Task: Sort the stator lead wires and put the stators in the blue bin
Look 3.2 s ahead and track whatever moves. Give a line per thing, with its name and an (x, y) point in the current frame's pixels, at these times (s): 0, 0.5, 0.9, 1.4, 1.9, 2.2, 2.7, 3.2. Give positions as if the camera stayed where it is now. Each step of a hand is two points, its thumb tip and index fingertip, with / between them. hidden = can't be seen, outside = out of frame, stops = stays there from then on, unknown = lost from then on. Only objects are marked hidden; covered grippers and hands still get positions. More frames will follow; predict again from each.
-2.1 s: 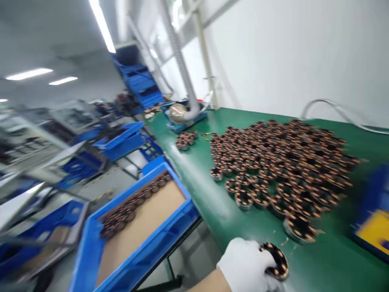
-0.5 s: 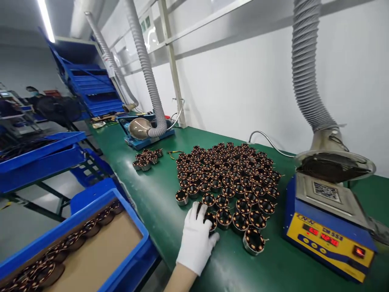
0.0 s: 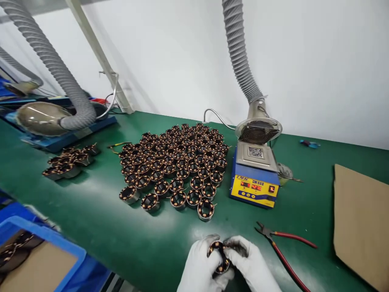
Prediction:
copper-wound stator: (219, 257) (225, 273) (225, 265) (220, 261) (226, 256) (227, 267) (225, 260) (222, 264)
left hand: (224, 268)/(227, 255) (229, 274)/(230, 254) (222, 290)/(225, 240) (222, 245)/(225, 236) (219, 270)/(214, 230) (215, 231)/(214, 237) (199, 226)/(201, 221) (194, 222)/(197, 217)
right hand: (223, 248)/(224, 245) (257, 241)/(251, 236) (237, 256)/(225, 246) (230, 254)/(217, 247) (236, 244)/(215, 243) (235, 253)/(216, 269) (217, 272)/(220, 238) (214, 263)/(221, 259)

